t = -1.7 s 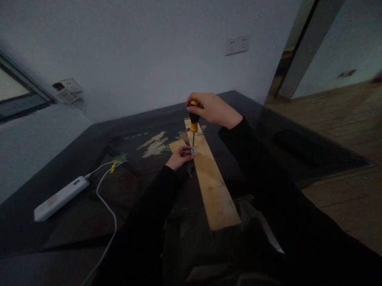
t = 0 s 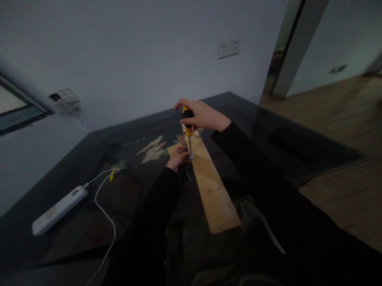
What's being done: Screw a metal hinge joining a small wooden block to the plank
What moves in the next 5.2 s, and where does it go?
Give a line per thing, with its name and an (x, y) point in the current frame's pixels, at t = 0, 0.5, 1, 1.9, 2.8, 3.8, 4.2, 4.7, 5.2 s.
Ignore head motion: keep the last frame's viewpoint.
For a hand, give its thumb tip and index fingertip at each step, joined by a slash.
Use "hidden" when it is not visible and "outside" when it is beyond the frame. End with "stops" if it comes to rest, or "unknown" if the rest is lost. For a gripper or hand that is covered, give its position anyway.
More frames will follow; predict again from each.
yellow and black screwdriver: (189, 129) (188, 121) (214, 121) (217, 136) (214, 140) stops
left hand: (192, 153)/(187, 148) (193, 153)/(187, 148) (190, 151)/(186, 149) (185, 150)/(186, 149) (188, 152)/(187, 152) (187, 151)/(186, 151) (184, 151)/(185, 149) (176, 149)/(176, 145) (182, 155)/(177, 145)
right hand: (183, 122)/(176, 112) (182, 112)/(181, 102) (222, 121)/(230, 119) (218, 142)/(213, 134) (216, 148)/(211, 140) (185, 152)/(188, 152) (186, 161)/(186, 153) stops

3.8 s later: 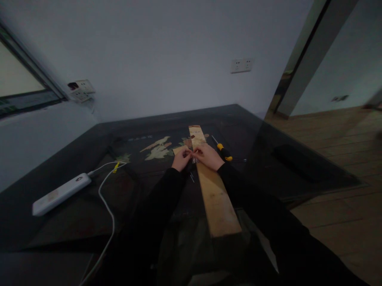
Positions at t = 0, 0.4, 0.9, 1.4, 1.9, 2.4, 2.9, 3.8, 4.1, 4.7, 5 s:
small wooden block: (179, 151) (179, 151) (183, 151) (184, 153) (178, 152) (183, 162) (186, 161) stops
left hand: (193, 154)/(192, 154) (190, 154)/(191, 152) (182, 151)/(182, 147) (187, 157)/(183, 147) (178, 151)/(180, 151) (183, 153)/(183, 156) (188, 158)/(187, 153) (192, 158)/(185, 151) (194, 157)/(185, 150) (193, 157)/(186, 150) (189, 158)/(186, 151)
right hand: (192, 155)/(194, 155) (192, 163)/(192, 156) stops

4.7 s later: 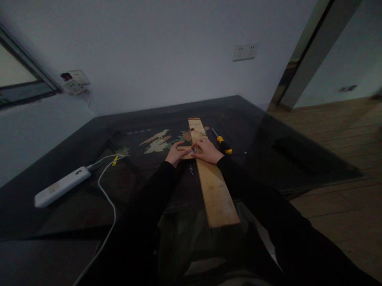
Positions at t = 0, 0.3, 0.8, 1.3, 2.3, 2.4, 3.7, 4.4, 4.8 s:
left hand: (192, 150)/(185, 143) (188, 151)/(185, 144) (184, 153)/(186, 148) (188, 163)/(186, 151) (193, 149)/(192, 149) (193, 149)/(192, 149) (188, 148)/(189, 146) (187, 163)/(189, 150) (188, 163)/(189, 151)

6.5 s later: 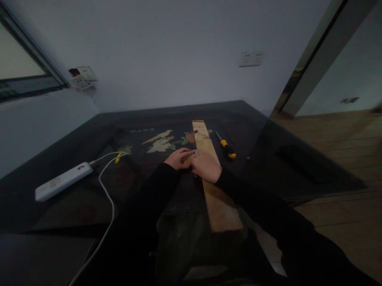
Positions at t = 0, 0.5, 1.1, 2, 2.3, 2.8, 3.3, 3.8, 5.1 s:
right hand: (192, 170)/(192, 164) (189, 172)/(190, 168) (188, 170)/(188, 165) (194, 145)/(196, 145) (195, 147)/(195, 147) (195, 147)/(195, 147) (195, 148)/(194, 148) (194, 148)/(194, 149) (228, 146)/(227, 137)

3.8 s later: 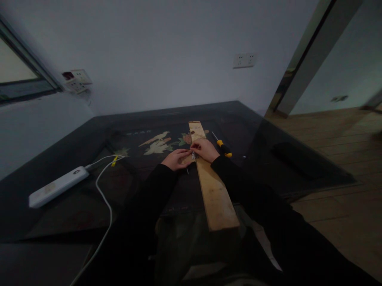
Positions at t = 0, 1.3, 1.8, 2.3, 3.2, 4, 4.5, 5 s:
yellow and black screwdriver: (221, 145) (223, 140) (219, 119) (213, 127) (191, 123) (184, 128) (185, 126) (187, 126)
right hand: (191, 149)/(191, 149) (224, 146)/(223, 137) (227, 111)/(230, 105) (215, 122)/(218, 115) (187, 120)/(186, 111) (177, 127)/(171, 111) (176, 120)/(174, 111) (177, 119)/(176, 111)

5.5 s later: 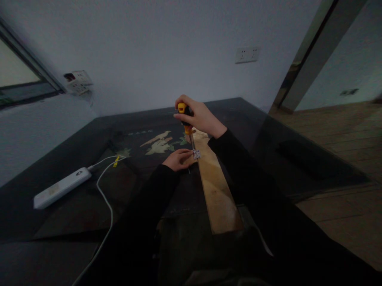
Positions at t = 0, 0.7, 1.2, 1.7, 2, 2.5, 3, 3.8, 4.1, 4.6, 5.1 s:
right hand: (177, 116)/(176, 109) (184, 121)/(173, 110) (185, 120)/(174, 110) (187, 120)/(176, 108) (182, 119)/(178, 109) (180, 119)/(171, 107) (179, 118)/(172, 108) (180, 114)/(169, 106) (175, 116)/(170, 110) (174, 118)/(170, 110) (171, 118)/(166, 111)

